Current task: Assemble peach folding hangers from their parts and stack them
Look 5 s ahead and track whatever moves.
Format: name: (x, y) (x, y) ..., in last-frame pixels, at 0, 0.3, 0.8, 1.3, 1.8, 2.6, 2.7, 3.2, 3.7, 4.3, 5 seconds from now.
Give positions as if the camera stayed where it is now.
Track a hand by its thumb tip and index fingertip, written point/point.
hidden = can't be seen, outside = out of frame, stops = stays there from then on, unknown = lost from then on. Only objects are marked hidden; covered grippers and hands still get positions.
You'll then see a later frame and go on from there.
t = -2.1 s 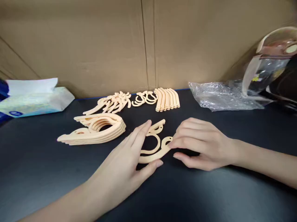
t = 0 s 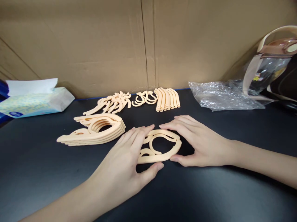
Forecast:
folded peach hanger: (155, 147) (158, 148) (158, 146) (159, 147) (160, 148) (86, 120) (87, 121) (91, 125) stops
left hand: (157, 158)/(155, 129) (161, 160)/(160, 130) (158, 158)/(157, 128) (160, 159)/(160, 129) (159, 160)/(159, 130) (77, 131)/(82, 92) (82, 130)/(86, 95) (84, 134)/(90, 101) (88, 134)/(92, 102) (89, 135)/(93, 101) (85, 133)/(87, 101)
right hand: (171, 156)/(160, 131) (170, 143)/(168, 133) (171, 146)/(178, 146) (172, 148)/(185, 147) (172, 145)/(179, 148) (173, 121)/(174, 131) (173, 122)/(173, 131) stops

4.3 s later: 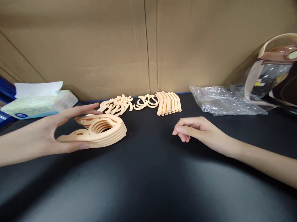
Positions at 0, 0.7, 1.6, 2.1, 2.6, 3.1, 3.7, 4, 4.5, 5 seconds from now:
pair of curved peach hanger bars: (176, 101) (176, 101) (176, 101) (176, 101) (175, 101) (181, 102) (193, 117) (196, 135) (166, 138) (161, 130)
left hand: (92, 139)/(96, 105) (88, 137)/(90, 104) (86, 138)/(90, 105) (90, 126)/(97, 99) (139, 178)/(153, 154) (137, 177)/(153, 154) (136, 176)/(153, 154) (137, 177)/(153, 154) (138, 174)/(152, 144) (142, 176)/(148, 139)
right hand: (175, 129)/(174, 137) (175, 129)/(175, 138) (175, 129)/(174, 138) (175, 128)/(175, 137) (180, 117)/(176, 108) (182, 115)/(183, 110) (194, 116)/(199, 116) (201, 132)/(196, 135) (174, 144)/(177, 143) (172, 133)/(172, 130)

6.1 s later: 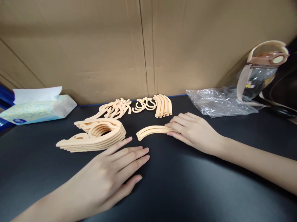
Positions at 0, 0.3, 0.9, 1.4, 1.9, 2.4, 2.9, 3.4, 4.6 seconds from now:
peach hanger hook: (138, 106) (138, 106) (138, 106) (142, 106) (143, 106) (173, 143) (180, 167) (187, 163) (193, 158)
left hand: (141, 173)/(152, 159) (140, 176)/(151, 160) (124, 116)/(120, 121) (142, 112)/(138, 107) (144, 113)/(141, 108) (156, 153)/(159, 157) (172, 185)/(170, 198) (174, 182)/(176, 193) (167, 171)/(159, 191)
right hand: (168, 133)/(168, 128) (167, 133)/(166, 127) (172, 143)/(168, 139) (171, 150)/(170, 149) (172, 152)/(169, 150) (174, 130)/(174, 137) (169, 149)/(175, 152) (173, 143)/(176, 147) (182, 136)/(186, 140)

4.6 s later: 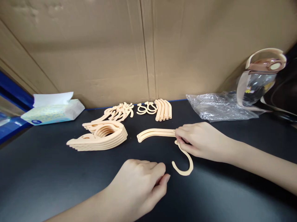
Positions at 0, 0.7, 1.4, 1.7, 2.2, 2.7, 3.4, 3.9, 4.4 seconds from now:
pair of notched peach hanger arms: hidden hidden (122, 113) (122, 112) (122, 110) (132, 92) (142, 158) (145, 162) (143, 160)
left hand: (163, 171)/(155, 189) (156, 136)/(144, 149) (128, 109)/(120, 109) (129, 110)/(125, 108) (131, 107)/(126, 106) (138, 79)/(125, 85) (153, 153)/(150, 158) (154, 147)/(153, 151) (155, 143)/(151, 147)

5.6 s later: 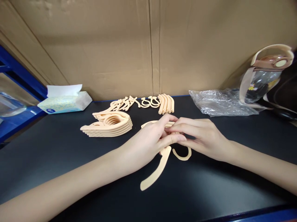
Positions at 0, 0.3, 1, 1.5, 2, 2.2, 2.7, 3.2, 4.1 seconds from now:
pair of curved peach hanger bars: (151, 123) (151, 123) (151, 123) (151, 123) (151, 123) (151, 123) (151, 123) (151, 123) (161, 118)
pair of notched peach hanger arms: (163, 157) (153, 157) (148, 145) (148, 144) (149, 144) (151, 142) (151, 141) (151, 141) (151, 138)
left hand: (183, 136)/(180, 129) (175, 140)/(174, 130) (142, 148)/(141, 153) (141, 147)/(141, 152) (140, 147)/(148, 147) (140, 148)/(151, 148) (141, 149)/(151, 147) (142, 148)/(149, 151) (138, 149)/(149, 144)
right hand: (173, 139)/(166, 134) (172, 146)/(169, 150) (171, 141)/(166, 141) (169, 141)/(165, 142) (168, 141)/(164, 142) (168, 141)/(163, 143) (169, 138)/(166, 138) (171, 125)/(168, 120) (175, 120)/(176, 121)

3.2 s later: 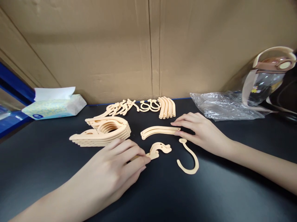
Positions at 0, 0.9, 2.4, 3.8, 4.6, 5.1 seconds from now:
pair of curved peach hanger bars: (160, 130) (165, 126) (162, 121) (166, 117) (167, 116) (166, 119)
pair of notched peach hanger arms: (154, 152) (154, 148) (156, 132) (157, 128) (157, 126) (155, 128)
left hand: (143, 162)/(152, 164) (139, 165)/(151, 156) (144, 156)/(154, 136) (140, 140)/(155, 136) (144, 136)/(157, 133) (156, 151)/(165, 147)
right hand: (175, 131)/(171, 126) (179, 126)/(180, 127) (181, 125)/(177, 124) (185, 120)/(181, 121) (186, 120)/(182, 120) (184, 123)/(180, 122)

